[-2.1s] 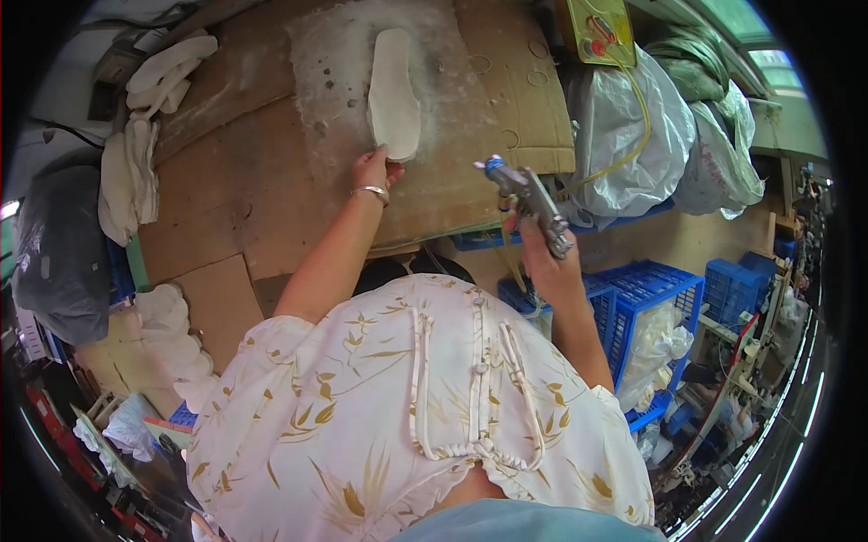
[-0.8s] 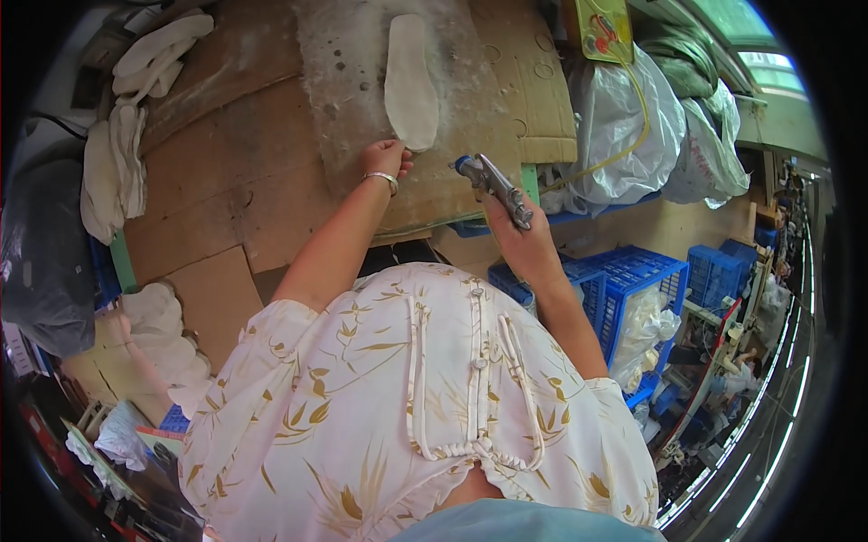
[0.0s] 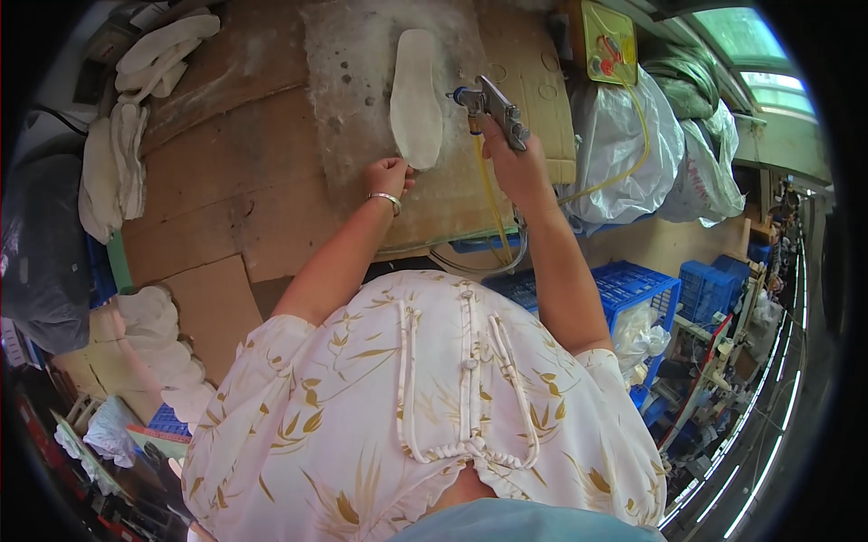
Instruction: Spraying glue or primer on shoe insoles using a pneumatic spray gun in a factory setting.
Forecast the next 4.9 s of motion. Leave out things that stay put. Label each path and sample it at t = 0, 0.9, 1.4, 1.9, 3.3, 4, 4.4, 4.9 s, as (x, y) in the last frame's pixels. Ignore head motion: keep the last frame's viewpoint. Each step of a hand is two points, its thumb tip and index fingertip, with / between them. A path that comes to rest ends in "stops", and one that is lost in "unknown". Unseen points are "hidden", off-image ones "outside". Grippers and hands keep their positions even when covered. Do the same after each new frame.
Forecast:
metal pneumatic spray gun: (494, 108) (495, 71) (498, 115) (498, 166) (493, 64) (558, 146) (569, 155) (451, 162)
white insole: (415, 99) (416, 100) (416, 99) (416, 98) (420, 99) (418, 90) (327, 98) (170, 362)
left hand: (405, 160)/(407, 164) (405, 162)/(407, 165) (404, 161)/(406, 163) (403, 159)/(405, 161) (407, 161)/(409, 164) (414, 137)/(414, 139) (292, 135)/(296, 132) (179, 399)/(173, 386)
right hand: (484, 124)/(489, 140) (484, 82)/(487, 100) (489, 128)/(493, 147) (491, 180)/(499, 197) (483, 76)/(486, 96) (551, 166)/(539, 170) (571, 171)/(553, 171) (467, 174)/(456, 174)

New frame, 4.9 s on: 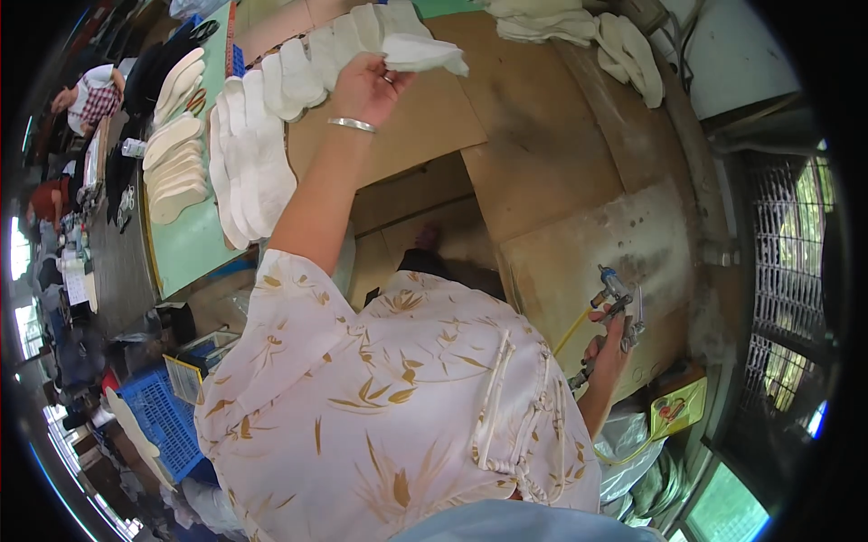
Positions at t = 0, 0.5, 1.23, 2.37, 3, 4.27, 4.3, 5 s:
metal pneumatic spray gun: (621, 302) (599, 278) (586, 286) (601, 306) (603, 333) (590, 334) (590, 332) (625, 305)
white insole: (422, 54) (253, 95) (294, 152) hidden hidden hidden hidden hidden
white insole with red stamp: hidden hidden hidden outside (625, 56) (605, 246) stops
left hand: (375, 55)/(388, 51) (242, 111)/(244, 105) (293, 200)/(292, 203) (497, 15)/outside (623, 50)/(615, 46) (560, 262)/(552, 261) stops
right hand: (620, 315)/(609, 309) (598, 292)/(589, 289) (583, 298)/(575, 295) (594, 310)/(588, 308) (595, 331)/(581, 332) (577, 338)/(578, 338) (578, 337)/(578, 337) (616, 305)/(608, 314)

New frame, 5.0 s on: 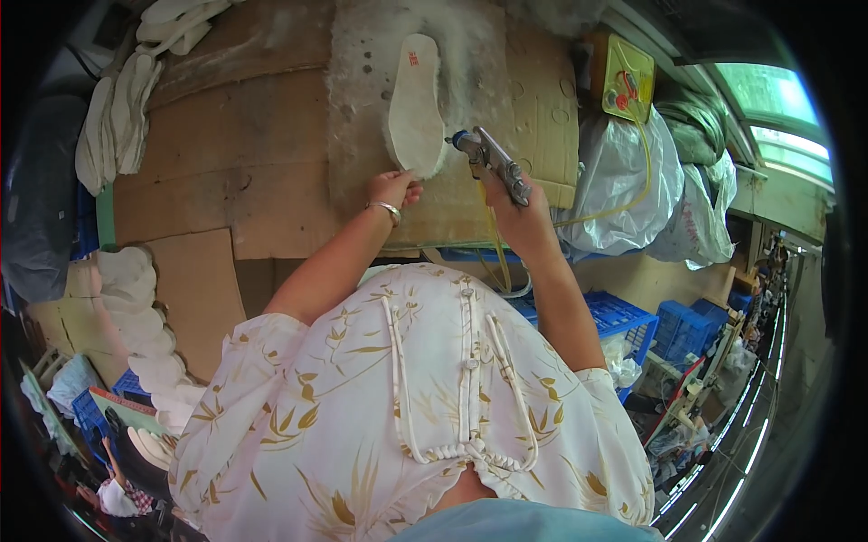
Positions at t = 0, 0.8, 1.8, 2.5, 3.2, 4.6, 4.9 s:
metal pneumatic spray gun: (494, 161) (495, 64) (509, 161) (492, 165) (493, 129) (557, 178) (487, 168)
white insole with red stamp: (415, 106) (420, 108) (415, 104) (414, 104) (416, 104) (301, 128) (163, 269)
left hand: (412, 171)/(412, 176) (416, 173)/(416, 179) (411, 169)/(410, 173) (411, 170)/(412, 172) (413, 171)/(414, 174) (276, 187)/(279, 172) (174, 350)/(166, 334)
right hand: (487, 178)/(492, 187) (487, 73)/(493, 104) (501, 177)/(508, 194) (484, 187)/(491, 194) (482, 148)/(490, 160) (569, 197)/(548, 190) (503, 186)/(486, 182)

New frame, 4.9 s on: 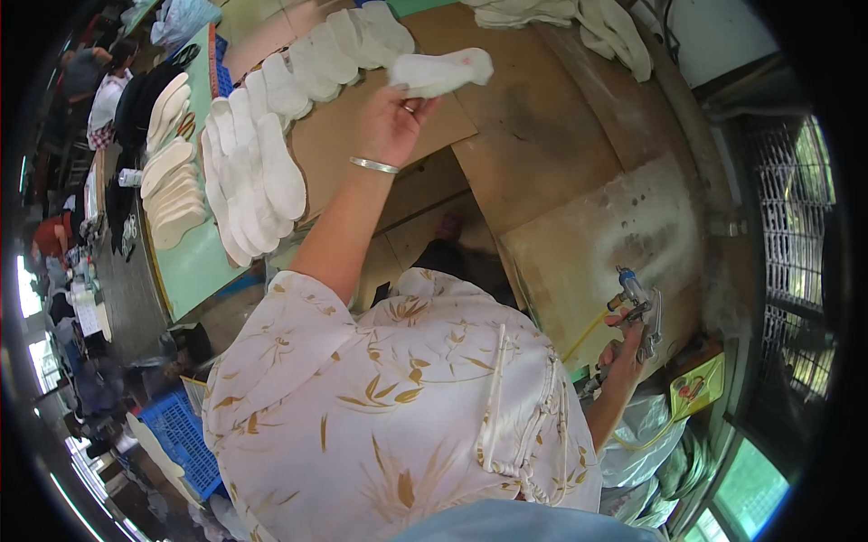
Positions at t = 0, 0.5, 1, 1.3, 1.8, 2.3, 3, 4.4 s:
metal pneumatic spray gun: (642, 308) (618, 275) (614, 269) (614, 280) (642, 301) (630, 291) (622, 261) (596, 417)
white insole with red stamp: (438, 72) (267, 83) (302, 152) (284, 171) (284, 171) hidden hidden hidden
white insole: hidden hidden hidden hidden hidden hidden outside (634, 257)
pile of white insoles: (522, 11) (522, 11) (522, 11) (522, 11) (522, 11) (516, 17) (517, 13) (556, 26)
left hand: (398, 91)/(409, 81) (249, 102)/(247, 101) (307, 198)/(307, 195) (328, 215)/(330, 219) (459, 17)/(451, 27) outside (491, 15)/(474, 19) (609, 262)/(608, 256)
right hand: (640, 324)/(628, 314) (619, 286)/(608, 282) (618, 286)/(607, 282) (613, 294)/(600, 294) (642, 308)/(629, 307) (630, 294)/(621, 296) (620, 266)/(612, 267) (590, 422)/(579, 413)

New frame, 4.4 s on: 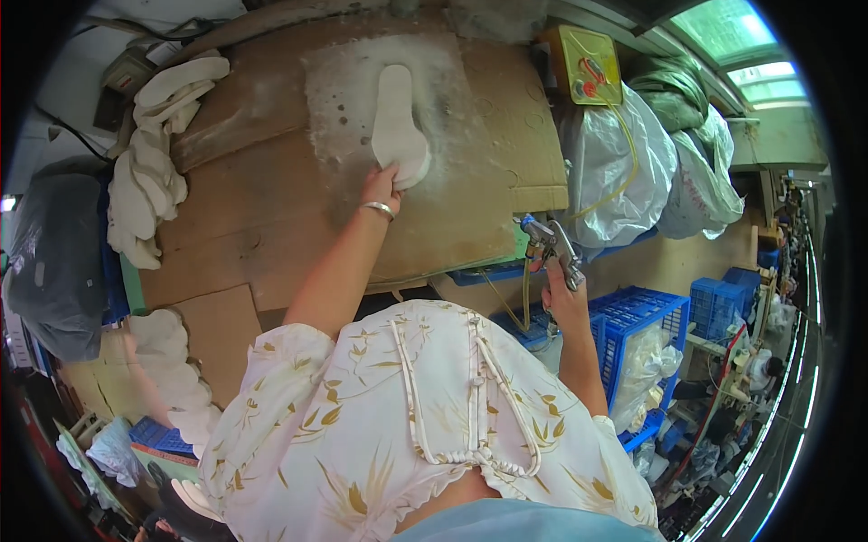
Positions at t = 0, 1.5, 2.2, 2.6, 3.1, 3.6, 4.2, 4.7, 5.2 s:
metal pneumatic spray gun: (553, 247) (468, 189) (447, 113) (440, 81) (456, 95) (474, 135) (487, 189) (466, 195) (451, 116)
white insole: (399, 127) (397, 143) stops
left hand: (395, 163)/(392, 158) (412, 204)/(413, 207) stops
right hand: (553, 260)/(541, 263) (466, 206)/(476, 213) (441, 128)/(452, 143) (434, 95)/(446, 114) (451, 106)/(466, 131) (469, 148)/(477, 166) (483, 203)/(492, 215) (464, 214)/(477, 223) (446, 129)/(458, 148)

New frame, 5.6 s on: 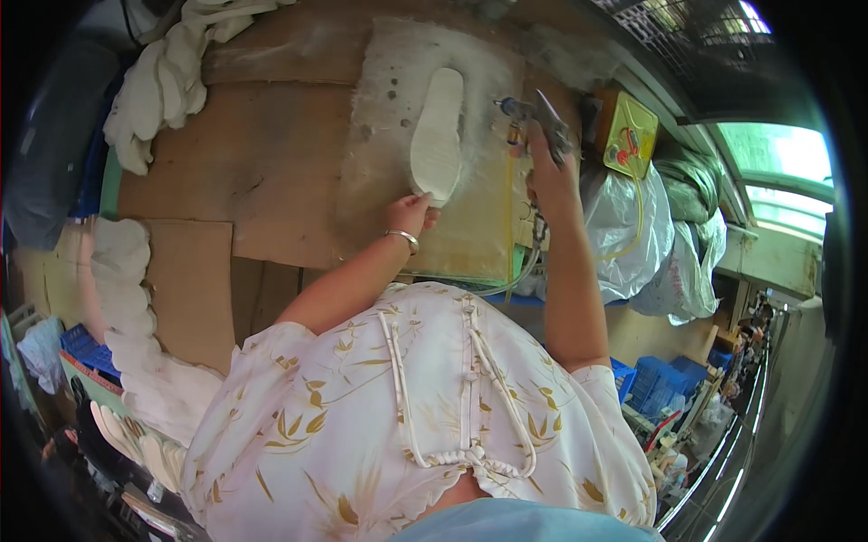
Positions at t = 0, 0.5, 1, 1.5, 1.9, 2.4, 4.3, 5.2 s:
metal pneumatic spray gun: (540, 123) (538, 183) (443, 181) (413, 195) (404, 206) (438, 189) (575, 276) (516, 228)
white insole: (437, 137) (306, 162) (110, 341) (156, 357) (180, 344) (181, 350) hidden hidden
left hand: (433, 195)/(432, 199) (308, 175)/(313, 164) (115, 359)/(109, 345) (176, 373)/(171, 365) (220, 357)/(226, 351) (184, 214)/(188, 215) (433, 189)/(428, 189) (434, 195)/(434, 197)
right hand: (534, 132)/(526, 148) (550, 198)/(530, 199) (454, 193)/(446, 194) (423, 206)/(419, 208) (413, 218)/(411, 220) (444, 197)/(439, 203) (570, 290)/(555, 286) (510, 243)/(511, 252)

